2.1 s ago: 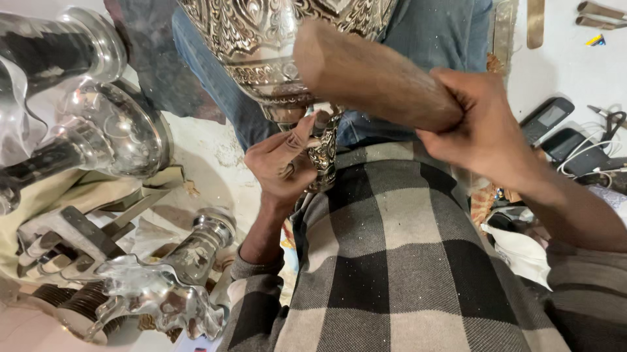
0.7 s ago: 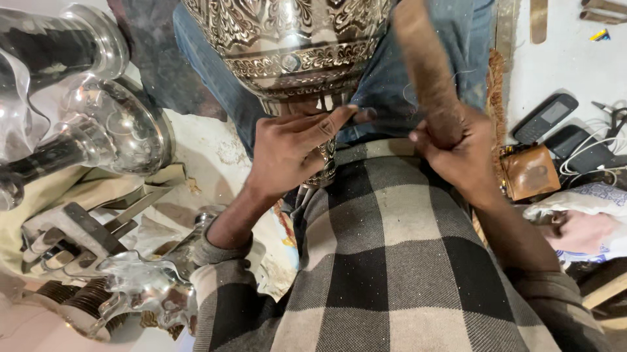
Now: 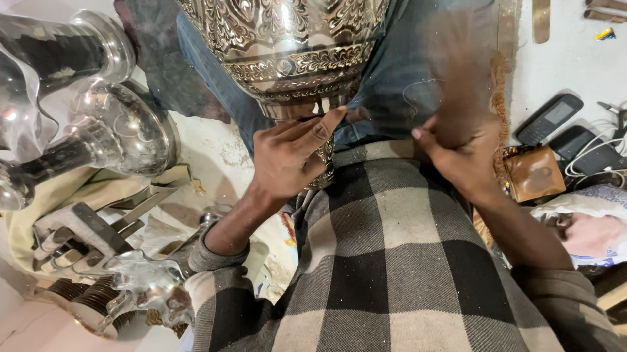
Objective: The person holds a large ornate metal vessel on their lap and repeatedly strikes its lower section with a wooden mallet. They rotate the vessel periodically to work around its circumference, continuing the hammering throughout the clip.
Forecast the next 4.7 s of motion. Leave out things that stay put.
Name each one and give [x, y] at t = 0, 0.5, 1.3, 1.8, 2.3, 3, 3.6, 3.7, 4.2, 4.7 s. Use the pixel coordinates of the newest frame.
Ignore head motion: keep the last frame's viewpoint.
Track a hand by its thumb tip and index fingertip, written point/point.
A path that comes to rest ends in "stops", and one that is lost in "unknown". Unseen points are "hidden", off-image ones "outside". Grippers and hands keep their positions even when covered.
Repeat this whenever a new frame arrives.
ornate engraved metal vase: [292, 51] [300, 54] [305, 38] [297, 43] [301, 43] [303, 40] [309, 41] [310, 43] [317, 42] [320, 42]
wooden mallet stick: [458, 83] [451, 101] [298, 126] [239, 181] [280, 149] [298, 159] [242, 194] [296, 154] [284, 161] [225, 178]
small dark metal chisel: [347, 117] [265, 127] hidden hidden hidden hidden [311, 141] hidden hidden hidden
left hand: [308, 146]/[338, 108] [292, 134]/[281, 117] [309, 138]/[306, 127] [314, 148]/[310, 137] [309, 140]/[299, 134] [277, 175]/[299, 140] [320, 152]/[324, 126] [320, 152]/[321, 128] [332, 146]/[323, 133] [304, 165]/[316, 129]
right hand: [425, 129]/[433, 132] [410, 153]/[418, 144] [433, 125]/[408, 89] [404, 167]/[379, 123] [422, 159]/[393, 117] [412, 152]/[401, 134] [374, 178]/[360, 140] [400, 129]/[407, 119] [409, 161]/[398, 121] [374, 155]/[365, 117]

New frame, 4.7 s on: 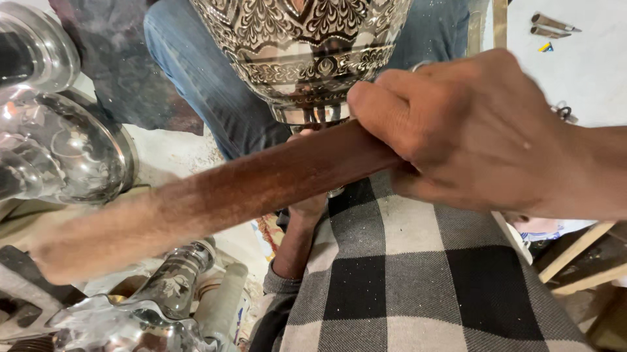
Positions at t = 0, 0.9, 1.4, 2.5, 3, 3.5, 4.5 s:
ornate engraved metal vase: [306, 49] [314, 50] [327, 52] [322, 41] [321, 40] stops
wooden mallet stick: [230, 196] [413, 56] [437, 106] [447, 107] [499, 115] [457, 110] [481, 143]
small dark metal chisel: hidden [299, 124] [369, 120] [368, 110] [368, 113] [369, 116] [372, 130]
left hand: [295, 175]/[303, 137] [309, 135]/[312, 111] [323, 127]/[372, 100] [322, 122]/[368, 96] [326, 119]/[379, 101] [318, 114]/[377, 98] [329, 114]/[387, 108]
right hand: [388, 158]/[383, 120] [394, 123]/[424, 133] [433, 142]/[457, 145] [463, 140]/[465, 140] [442, 148]/[455, 144] [446, 147]/[459, 146] [444, 157]/[456, 144]

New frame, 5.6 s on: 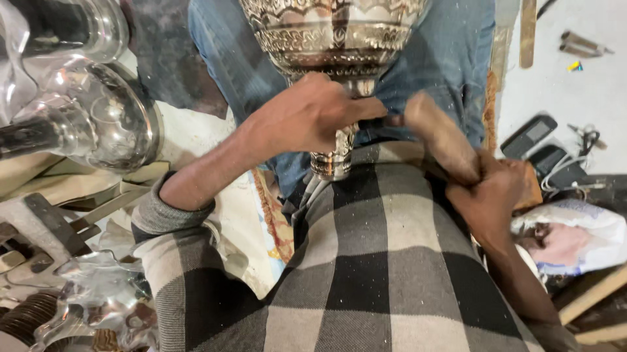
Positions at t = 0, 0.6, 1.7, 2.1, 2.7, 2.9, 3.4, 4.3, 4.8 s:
ornate engraved metal vase: [336, 41] [337, 39] [339, 39] [339, 40] [337, 41] [337, 41] [330, 42] [316, 45] [311, 45]
wooden mallet stick: [443, 139] [485, 138] [521, 165] [516, 165] [464, 139] [455, 149] [470, 142] [438, 146] [431, 140]
small dark metal chisel: [378, 122] [384, 127] [385, 133] [387, 135] [385, 137] [387, 138] [382, 141] [378, 128] [370, 131]
left hand: [333, 129]/[390, 108] [335, 128]/[392, 105] [337, 117]/[394, 106] [337, 121]/[399, 105] [344, 117]/[397, 116] [341, 118]/[400, 118] [342, 124]/[395, 124] [329, 120]/[384, 108] [325, 123]/[374, 114]
right hand: [453, 181]/[461, 165] [448, 160]/[463, 154] [463, 165]/[471, 160] [469, 158]/[486, 149] [463, 159]/[474, 157] [463, 145]/[479, 141] [460, 155]/[472, 159] [439, 154]/[451, 159] [436, 166]/[456, 157]

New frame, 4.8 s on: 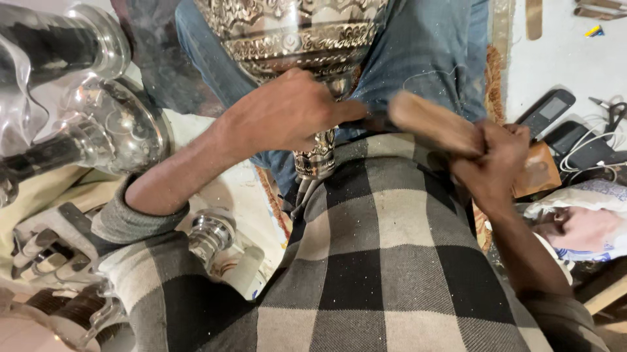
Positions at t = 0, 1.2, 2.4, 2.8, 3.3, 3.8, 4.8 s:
ornate engraved metal vase: [296, 41] [308, 38] [348, 22] [349, 2] outside [340, 0] [331, 0]
wooden mallet stick: [438, 125] [413, 42] [341, 28] [343, 37] [343, 29] outside outside
small dark metal chisel: [364, 123] [318, 95] [342, 85] [346, 84] [348, 84] [354, 81] [373, 81]
left hand: [318, 119]/[367, 106] [301, 103]/[308, 80] [320, 104]/[331, 67] [323, 103]/[338, 71] [328, 106]/[335, 67] [328, 103]/[343, 63] [341, 91]/[371, 70]
right hand: [445, 152]/[465, 141] [435, 114]/[463, 102] [455, 88]/[465, 48] [449, 81]/[462, 53] [432, 93]/[432, 52] [461, 82]/[473, 45] [430, 89]/[449, 72]

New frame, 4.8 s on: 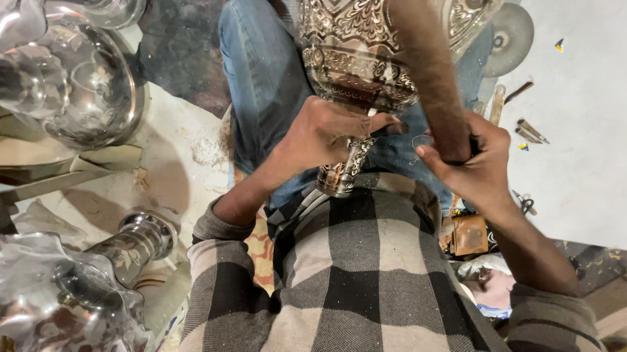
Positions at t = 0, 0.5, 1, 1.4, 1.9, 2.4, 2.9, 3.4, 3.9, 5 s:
ornate engraved metal vase: [372, 54] [376, 51] [374, 57] [380, 57] [379, 53] [388, 51] [388, 46] [388, 48] [388, 51] [378, 51]
wooden mallet stick: [434, 78] [419, 94] [440, 93] [552, 123] [423, 117] [472, 126] [436, 134] [475, 155] [458, 167] [435, 134]
small dark metal chisel: [384, 128] [382, 127] [378, 128] [385, 130] [390, 139] [399, 135] [398, 140] [402, 146] [400, 152] [397, 127]
left hand: [351, 128]/[388, 118] [342, 138]/[381, 120] [338, 133]/[377, 119] [344, 131]/[388, 116] [345, 130]/[385, 125] [363, 119]/[396, 128] [356, 127]/[387, 136] [365, 126]/[399, 138] [358, 136]/[397, 141] [356, 124]/[395, 119]
right hand: [424, 149]/[441, 141] [441, 149]/[455, 139] [428, 162]/[442, 157] [459, 147]/[475, 147] [426, 169]/[449, 168] [452, 168]/[469, 177] [442, 183]/[452, 177] [442, 177]/[450, 185] [434, 191]/[452, 184] [414, 181]/[423, 176]

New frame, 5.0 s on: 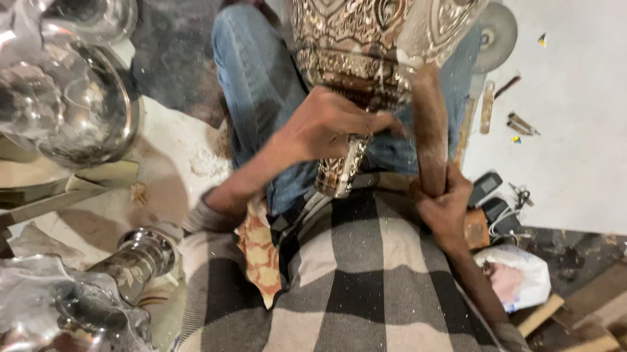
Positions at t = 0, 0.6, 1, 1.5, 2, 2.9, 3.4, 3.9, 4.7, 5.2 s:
ornate engraved metal vase: [370, 54] [361, 65] [358, 64] [355, 62] [357, 63] [357, 60] [356, 60] [358, 60] [353, 64] [345, 64]
wooden mallet stick: [429, 132] [458, 131] [445, 135] [429, 144] [474, 165] [520, 188] [501, 191] [413, 153] [454, 168] [424, 158]
small dark metal chisel: [394, 127] [381, 129] [384, 137] [380, 133] [381, 136] [380, 140] [380, 142] [371, 143] [383, 150] [373, 149]
left hand: [353, 127]/[391, 119] [348, 134]/[388, 118] [339, 129]/[391, 122] [339, 129]/[385, 119] [336, 131]/[389, 120] [338, 132]/[389, 125] [338, 126]/[386, 128] [335, 133]/[388, 132] [344, 137]/[390, 132] [331, 137]/[381, 136]
right hand: [412, 180]/[421, 174] [404, 176]/[414, 175] [410, 172]/[423, 176] [418, 176]/[432, 175] [429, 177]/[436, 175] [439, 179]/[449, 181] [422, 173]/[442, 175] [416, 166]/[423, 169] [408, 167]/[415, 171] [399, 165]/[414, 165]

